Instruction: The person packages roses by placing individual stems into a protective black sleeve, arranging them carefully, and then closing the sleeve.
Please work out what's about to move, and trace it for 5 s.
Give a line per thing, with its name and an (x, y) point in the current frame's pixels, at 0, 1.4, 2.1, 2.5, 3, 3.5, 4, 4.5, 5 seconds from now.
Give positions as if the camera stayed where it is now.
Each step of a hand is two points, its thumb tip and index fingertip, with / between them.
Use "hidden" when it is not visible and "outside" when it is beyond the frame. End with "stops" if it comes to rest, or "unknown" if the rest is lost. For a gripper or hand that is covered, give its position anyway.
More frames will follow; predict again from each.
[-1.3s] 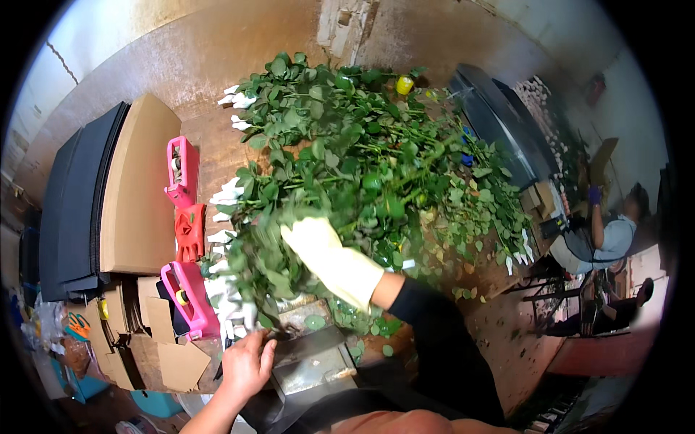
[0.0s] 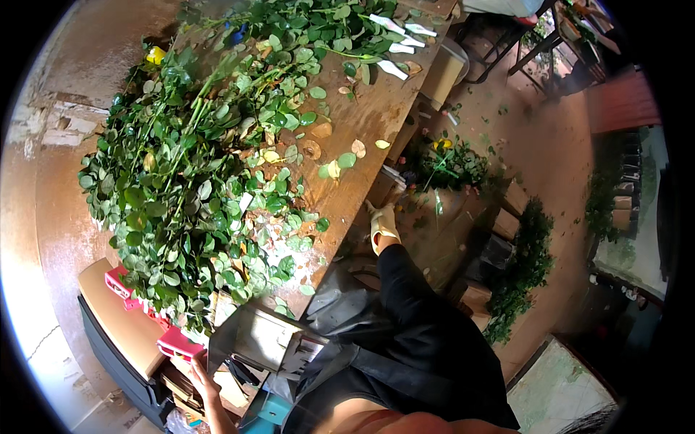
black corrugated sheet: (117, 372) (128, 387) (125, 406) (154, 394) (160, 397) (232, 420) (234, 387) (266, 342) (249, 325)
left hand: (190, 359)/(204, 352) (169, 400)/(167, 408) (136, 421)/(139, 425) outside (209, 404)/(233, 402) (267, 395)/(292, 408) (262, 370)/(279, 385) (291, 328)/(258, 311) (290, 321)/(255, 305)
right hand: (375, 226)/(375, 209) (298, 371)/(280, 354) (275, 392)/(254, 374) (176, 415)/(134, 391) outside (227, 384)/(218, 376) (217, 351)/(213, 344) (228, 393)/(215, 387) (244, 386)/(218, 376)

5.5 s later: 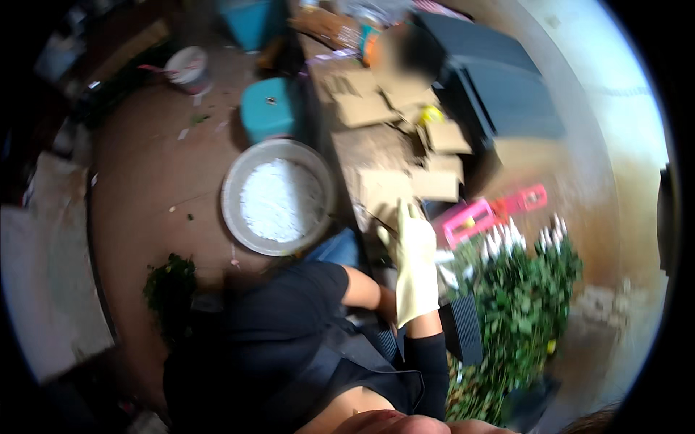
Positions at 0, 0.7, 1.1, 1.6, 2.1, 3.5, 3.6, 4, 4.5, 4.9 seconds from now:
black corrugated sheet: (454, 331) (453, 326) (443, 319) (419, 321) (424, 331) (405, 320) (394, 323) (400, 332) (409, 327) (425, 326)
small brown cardboard piece: (387, 193) (416, 315) (415, 312) (398, 310) (394, 322) (391, 314) (388, 313) (397, 321) (391, 323) (407, 319)
left hand: (399, 323)/(419, 320) (411, 321)/(418, 321) (400, 311)/(398, 303) (380, 303)/(396, 291) (384, 330)/(417, 320) (372, 316)/(402, 306) (370, 317)/(399, 304) (375, 326)/(407, 316) (380, 327)/(409, 319) (406, 321)/(420, 319)
right hand: (385, 233)/(405, 205) (426, 328)/(427, 327) (414, 323)/(411, 324) (403, 317)/(398, 323) (401, 319)/(396, 324) (420, 381)/(428, 359) (466, 372)/(475, 355) (505, 334)/(508, 331) (484, 347)/(492, 338) (446, 339)/(461, 327)

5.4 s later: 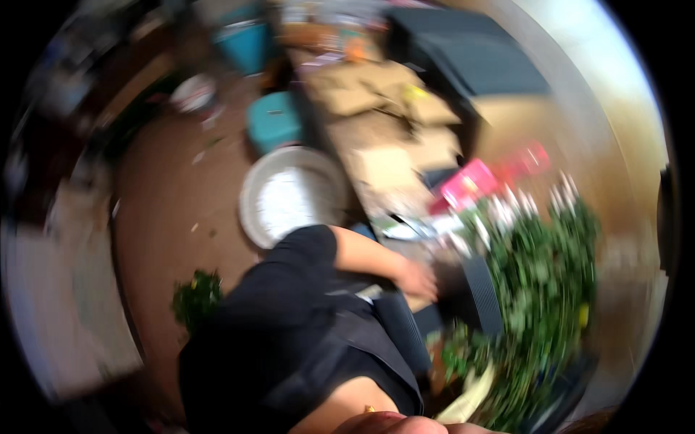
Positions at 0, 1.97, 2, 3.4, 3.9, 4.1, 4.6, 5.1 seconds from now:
black corrugated sheet: (440, 312) (424, 300) (425, 300) (423, 296) (416, 300) (416, 298) (384, 300) (393, 297)
small brown cardboard piece: (418, 301) (445, 292) stops
leafy rose stem: hidden hidden hidden (515, 270) (535, 288) (538, 277) hidden hidden
bunch of leafy roses: (568, 242) (568, 242) (568, 242) (568, 242) (568, 242) (568, 242) (557, 247) (498, 278)
left hand: (403, 308)/(433, 297) (388, 296)/(401, 293) (388, 296)/(400, 293) (399, 293)/(405, 290) (395, 295)/(402, 292) (392, 295)/(401, 291) (382, 295)/(385, 289) (384, 299)/(388, 293)
right hand: (472, 367)/(493, 356) (452, 352)/(458, 343) (465, 343)/(471, 334) (513, 294)/(515, 293) (539, 319)/(542, 313) (545, 300)/(549, 294) (557, 245)/(563, 240) (503, 282)/(502, 264)

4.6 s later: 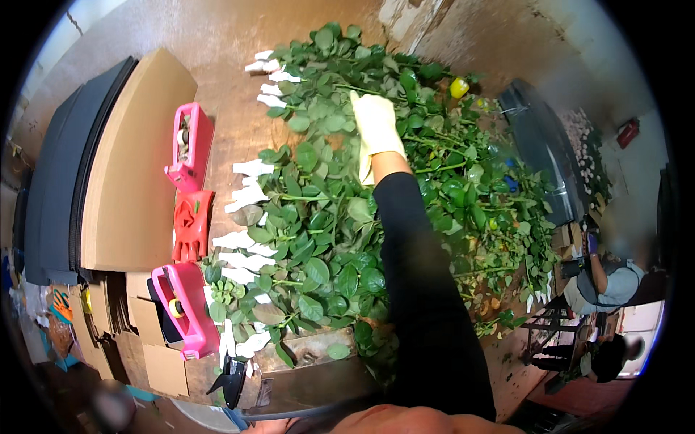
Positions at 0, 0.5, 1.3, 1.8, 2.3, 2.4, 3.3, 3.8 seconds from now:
black corrugated sheet: (309, 412) (313, 395) (307, 408) (324, 381) (324, 379) (326, 372) (319, 362) (321, 368)
bunch of leafy roses: (364, 109) (353, 252) stops
leafy rose stem: hidden (372, 115) (347, 164) (365, 185) (377, 274) (377, 274) hidden hidden
leafy rose stem: hidden hidden hidden hidden hidden (374, 306) (411, 72) (416, 167)
left hand: (302, 415)/(298, 404) (310, 408)/(306, 397) (312, 413)/(311, 400) (310, 405)/(305, 395) (309, 401)/(306, 391) (308, 399)/(305, 389) stops
right hand: (362, 108)/(359, 94) (361, 249)/(335, 240) (372, 174)/(371, 174) (387, 196)/(382, 186) (433, 272)/(426, 249) (419, 309)/(415, 290) (492, 118)/(491, 87) (390, 293)/(387, 280)

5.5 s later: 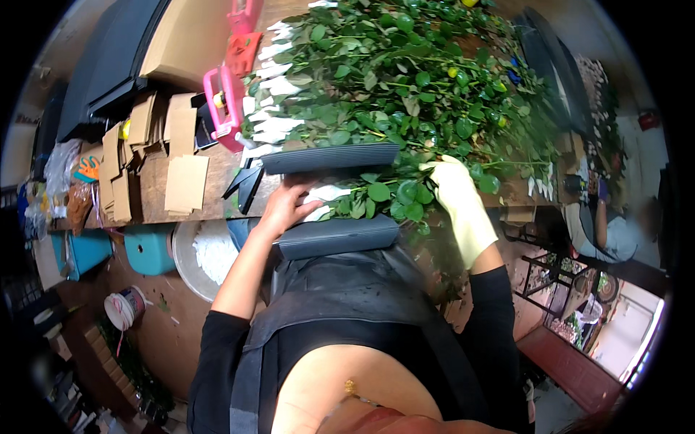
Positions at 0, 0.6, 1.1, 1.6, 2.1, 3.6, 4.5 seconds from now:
black corrugated sheet: (337, 184) (338, 174) (327, 174) (331, 175) (332, 177) (330, 168) (329, 177)
leafy rose stem: hidden (559, 166) (405, 168) (394, 180) (394, 180) hidden hidden
leafy rose stem: hidden hidden hidden (393, 89) (381, 75) (396, 171) hidden
left hand: (317, 207)/(312, 180) (314, 202)/(314, 181) (305, 191)/(293, 162) (310, 198)/(303, 177) (314, 200)/(303, 179) (312, 189)/(303, 178) (280, 172)/(281, 170)
right hand: (433, 168)/(428, 162) (559, 199)/(560, 184) (406, 176)/(409, 169) (424, 167)/(423, 162) (415, 77)/(420, 73) (335, 167)/(338, 161) (347, 192)/(354, 188)

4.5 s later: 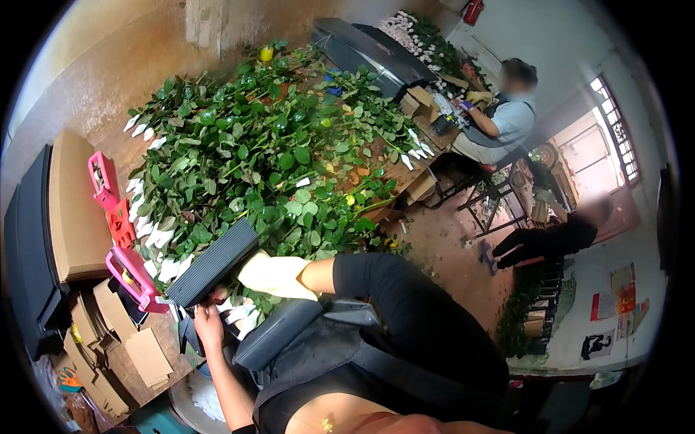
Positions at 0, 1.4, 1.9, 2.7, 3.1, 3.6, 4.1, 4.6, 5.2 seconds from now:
white bud net sleeves: (241, 315) (243, 314) (247, 320) (250, 350) (189, 428) hidden hidden hidden hidden
left hand: (209, 305)/(209, 303) (216, 316)/(220, 318) (230, 321)/(233, 326) (241, 323)/(247, 332) (207, 388)/(197, 390) (264, 322)/(229, 305) (264, 321)/(239, 311) (256, 318)/(244, 310) (255, 314)/(234, 303)
right hand: (263, 289)/(266, 283) (259, 293)/(253, 270) (263, 293)/(251, 270) (273, 313)/(272, 306) (268, 311)/(263, 305) (260, 311)/(261, 299) (256, 308)/(256, 300) (257, 310)/(255, 301) (250, 299)/(248, 297)

